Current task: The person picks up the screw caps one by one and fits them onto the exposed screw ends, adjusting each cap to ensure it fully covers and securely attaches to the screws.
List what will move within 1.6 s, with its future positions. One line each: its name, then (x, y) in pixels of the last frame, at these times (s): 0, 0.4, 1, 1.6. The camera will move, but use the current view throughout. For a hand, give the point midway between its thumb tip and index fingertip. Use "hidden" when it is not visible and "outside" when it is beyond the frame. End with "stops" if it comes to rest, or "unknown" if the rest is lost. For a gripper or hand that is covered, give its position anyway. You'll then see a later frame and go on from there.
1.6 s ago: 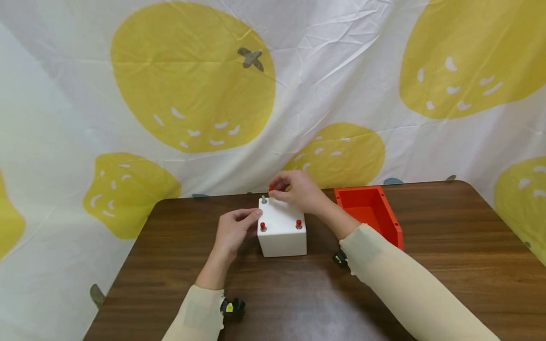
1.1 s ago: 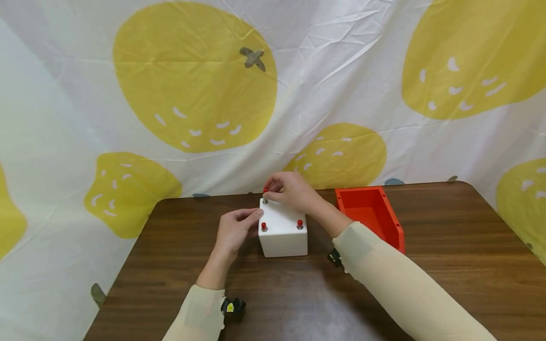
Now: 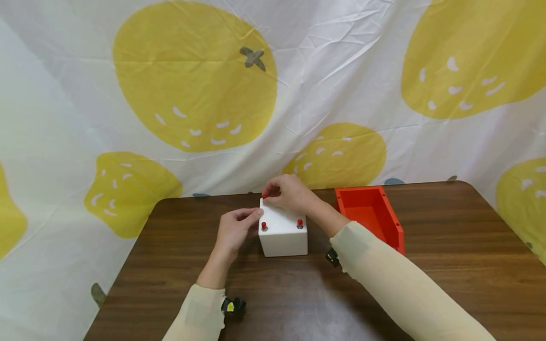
right hand: (268, 198) (268, 198) (271, 196) (279, 193)

